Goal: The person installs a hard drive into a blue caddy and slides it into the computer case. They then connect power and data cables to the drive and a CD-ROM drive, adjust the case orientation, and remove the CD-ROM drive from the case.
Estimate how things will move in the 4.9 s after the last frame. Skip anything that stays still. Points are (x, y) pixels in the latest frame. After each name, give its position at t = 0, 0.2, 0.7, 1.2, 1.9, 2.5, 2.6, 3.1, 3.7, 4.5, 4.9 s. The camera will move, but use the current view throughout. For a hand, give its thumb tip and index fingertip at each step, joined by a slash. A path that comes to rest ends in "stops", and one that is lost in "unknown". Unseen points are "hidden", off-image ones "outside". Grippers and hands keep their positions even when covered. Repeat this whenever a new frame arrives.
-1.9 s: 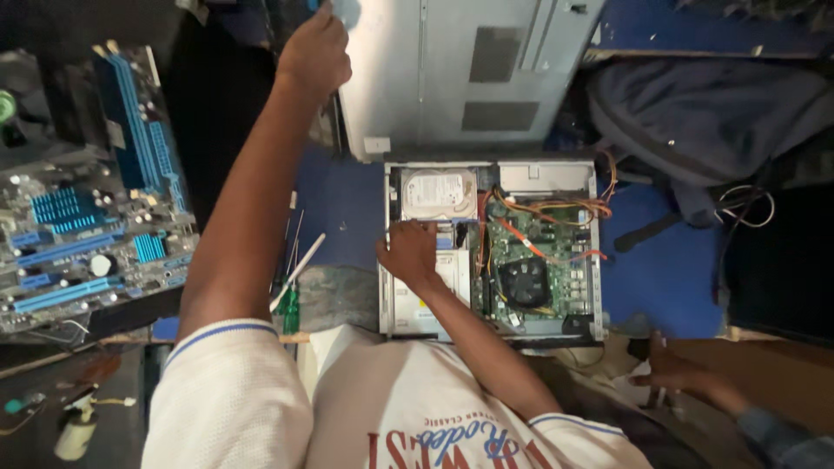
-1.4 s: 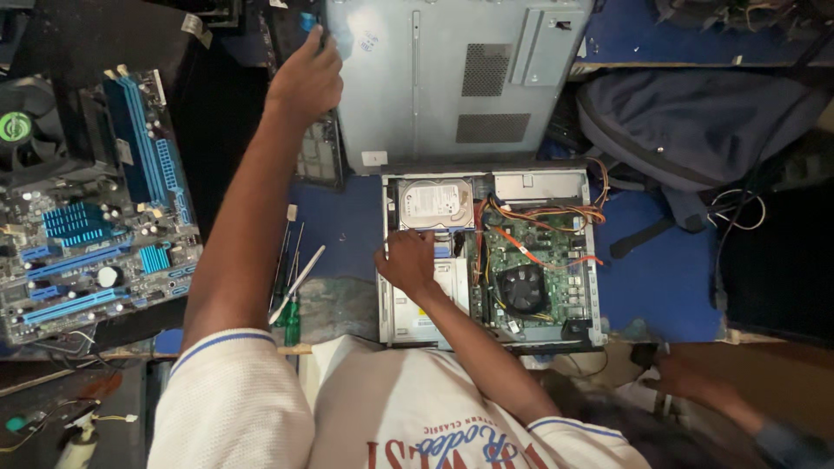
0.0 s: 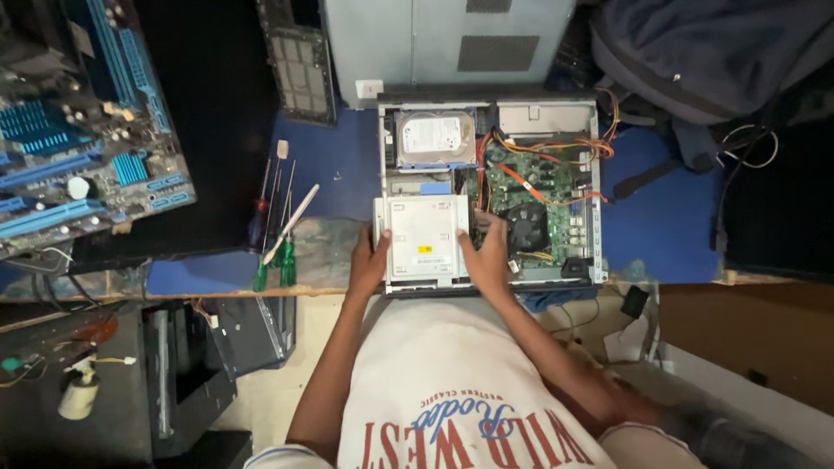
left hand: (388, 227)/(378, 218) (382, 220)/(372, 219) (389, 221)/(382, 227) (386, 219)/(378, 219) (387, 213)/(380, 218) (388, 207)/(385, 208) (387, 206)/(384, 208) (389, 207)/(384, 207) (390, 216)/(383, 216) (392, 227)/(382, 232) (395, 229)/(373, 231)
right hand: (459, 231)/(478, 213) (458, 226)/(466, 222) (453, 233)/(464, 227) (459, 224)/(463, 220) (462, 219)/(464, 213) (461, 216)/(465, 207) (461, 217)/(466, 206) (461, 217)/(467, 206) (464, 231)/(468, 218) (466, 233)/(471, 227) (558, 222)/(555, 217)

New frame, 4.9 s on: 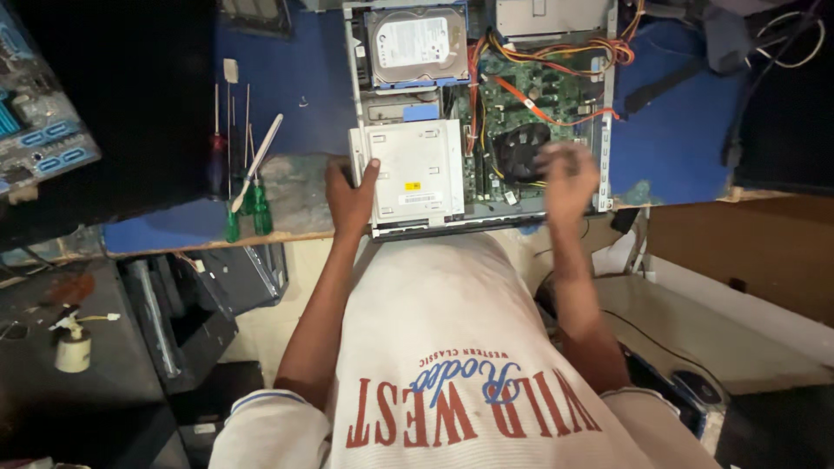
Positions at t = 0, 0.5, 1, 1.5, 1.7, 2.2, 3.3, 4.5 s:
orange SATA data cable: (542, 115) (544, 115) (497, 152) (491, 157) (506, 153) (497, 110) (504, 85) (506, 92)
left hand: (378, 159)/(354, 162) (369, 152)/(348, 155) (412, 179)/(409, 153) (468, 175)/(486, 155) (491, 164)/(487, 158) (505, 139)/(505, 137) (504, 147)/(518, 105) (501, 148)/(511, 107)
right hand: (556, 142)/(554, 137) (623, 106)/(627, 100) (513, 195)/(510, 183) (513, 214)/(502, 193) (530, 158)/(529, 150) (510, 109)/(502, 94) (523, 82)/(521, 78) (509, 77)/(501, 71)

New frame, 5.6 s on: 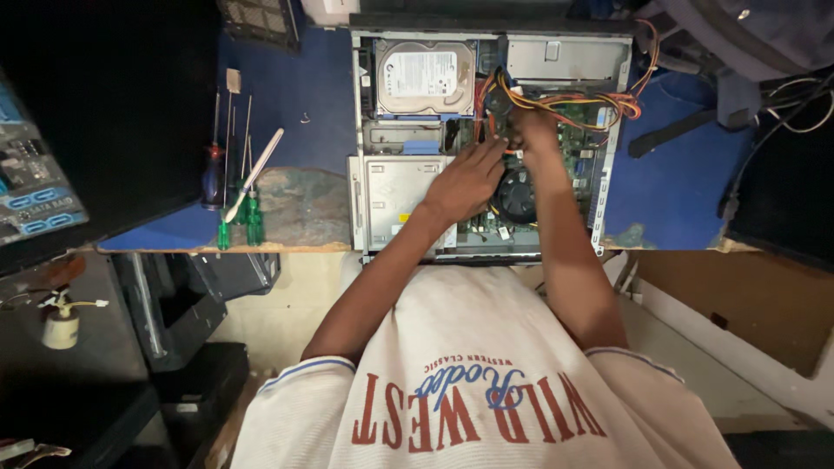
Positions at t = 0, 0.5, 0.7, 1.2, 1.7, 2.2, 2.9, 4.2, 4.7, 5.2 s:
orange SATA data cable: (498, 135) (494, 134) (499, 142) (488, 128) (500, 135) (498, 125) (491, 117) (497, 127) (503, 151) (493, 169)
multicolored power cable bundle: (586, 100) (586, 100) (586, 100) (586, 100) (586, 100) (586, 100) (586, 100) (586, 100) (592, 99) (524, 162)
left hand: (488, 194)/(503, 159) (488, 193)/(498, 164) (490, 186)/(496, 166) (487, 192)/(496, 160) (485, 184)/(499, 146) (483, 175)/(500, 129) (483, 173)/(500, 124) (480, 158)/(493, 120) (486, 148)/(487, 101) (517, 181)/(534, 141)
right hand: (506, 94)/(510, 101) (491, 110)/(487, 89) (503, 104)/(501, 108) (484, 81)/(487, 80) (507, 132)/(500, 124) (489, 64)/(490, 65) (505, 71)/(505, 59) (620, 119)/(652, 103) (626, 85)/(637, 80) (540, 151)/(533, 166)

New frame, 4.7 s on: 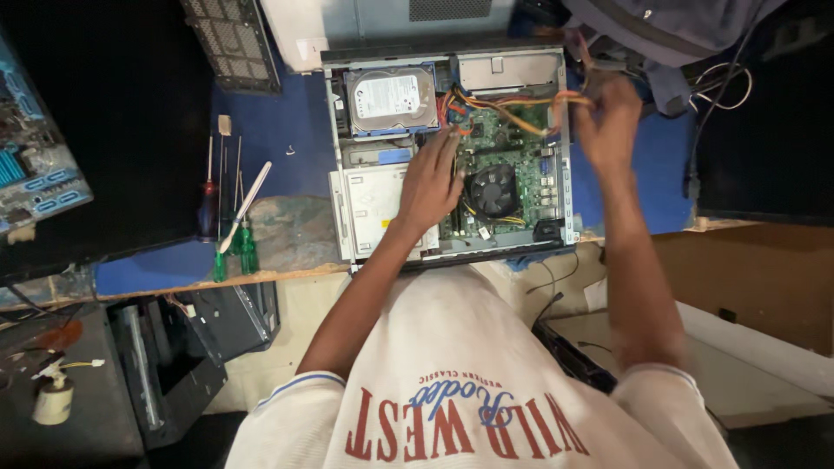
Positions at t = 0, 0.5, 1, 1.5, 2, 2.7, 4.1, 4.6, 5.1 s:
multicolored power cable bundle: (541, 100) (492, 165) (500, 133) (479, 136) (486, 104) (399, 133) (388, 131) (393, 136) (391, 143)
left hand: (463, 171)/(455, 127) (496, 197)/(504, 157) (495, 151)/(486, 133) (499, 166)/(491, 140) (457, 124)/(481, 107) (399, 147)/(397, 127) (377, 145)/(391, 126) (378, 144)/(388, 131) (378, 151)/(389, 133)
right hand: (576, 98)/(585, 93) (512, 166)/(508, 180) (497, 133)/(511, 131) (480, 137)/(479, 138) (507, 99)/(502, 103) (418, 171)/(423, 158) (408, 124)/(395, 87) (412, 138)/(416, 124) (403, 142)/(414, 136)

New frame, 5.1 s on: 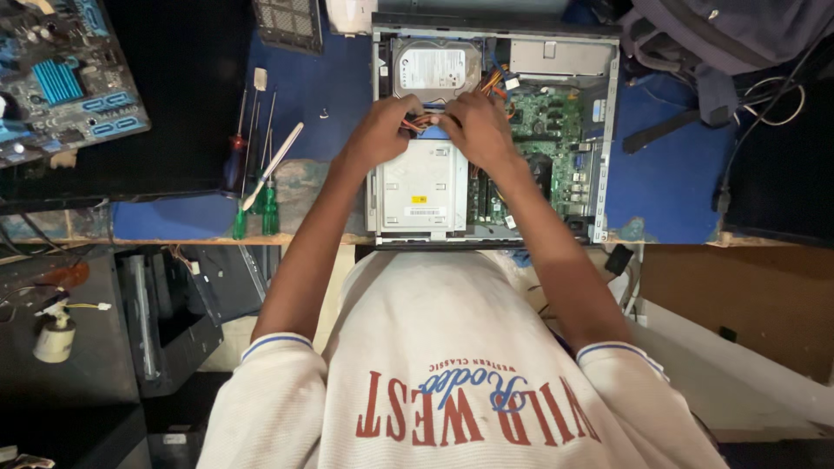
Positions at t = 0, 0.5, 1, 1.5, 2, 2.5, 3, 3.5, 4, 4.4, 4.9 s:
multicolored power cable bundle: (425, 120) (427, 117) (428, 118) (426, 119) (426, 119) (427, 117) (426, 117) (422, 117) (450, 116) (493, 208) (493, 208)
left hand: (406, 127)/(420, 110) (407, 126)/(408, 111) (404, 122)/(402, 112) (393, 137)/(400, 108) (391, 135)/(398, 107) (397, 109)/(401, 104) (405, 130)/(403, 122) (405, 152)/(410, 139) (409, 144)/(416, 120) (380, 127)/(396, 112) (375, 127)/(383, 124)
right hand: (432, 121)/(444, 117) (439, 112)/(444, 111) (454, 123)/(445, 112) (453, 122)/(443, 111) (451, 122)/(443, 109) (450, 127)/(438, 112) (451, 133)/(432, 109) (442, 148)/(422, 111) (474, 179)/(469, 163) (423, 240)/(436, 231) (413, 252)/(428, 245)

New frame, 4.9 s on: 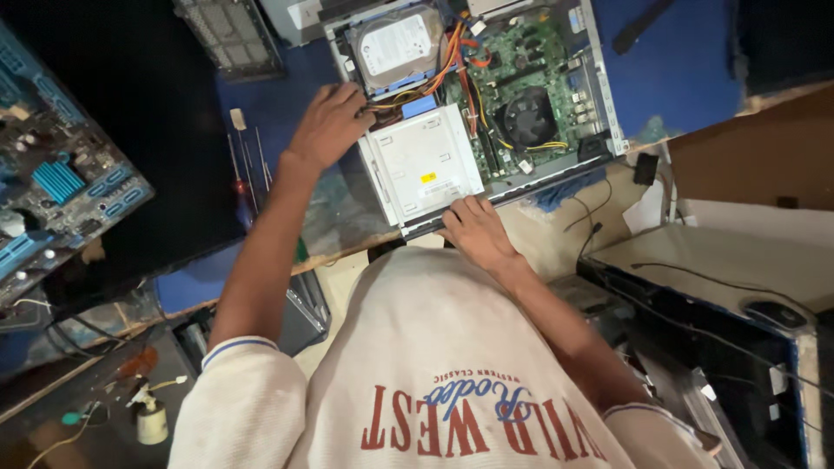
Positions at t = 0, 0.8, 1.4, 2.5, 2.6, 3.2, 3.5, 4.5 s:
open desktop computer case: (476, 102) (503, 115) (520, 114) (539, 140) (539, 144) (544, 163) (544, 166) (547, 145)
gray metal side panel: (306, 13) (306, 13) (306, 13) (306, 13) (382, 42) outside outside (366, 12)
silver CD-ROM drive: (421, 163) (421, 163) (421, 163) (421, 163) (421, 163) (421, 163) (421, 163) (536, 229)
left hand: (360, 126)/(367, 122) (411, 196)/(416, 188) (438, 200)/(440, 190) (369, 67)/(355, 62) (364, 66)/(335, 44) (358, 41)/(333, 34) (347, 26)/(327, 24) (358, 55)/(340, 18)
right hand: (439, 234)/(450, 222) (540, 239)/(543, 212) (536, 218)/(521, 202) (555, 254)/(545, 234) (554, 253)/(539, 240) (560, 277)/(548, 258) (559, 280)/(548, 259) (513, 230)/(545, 195)

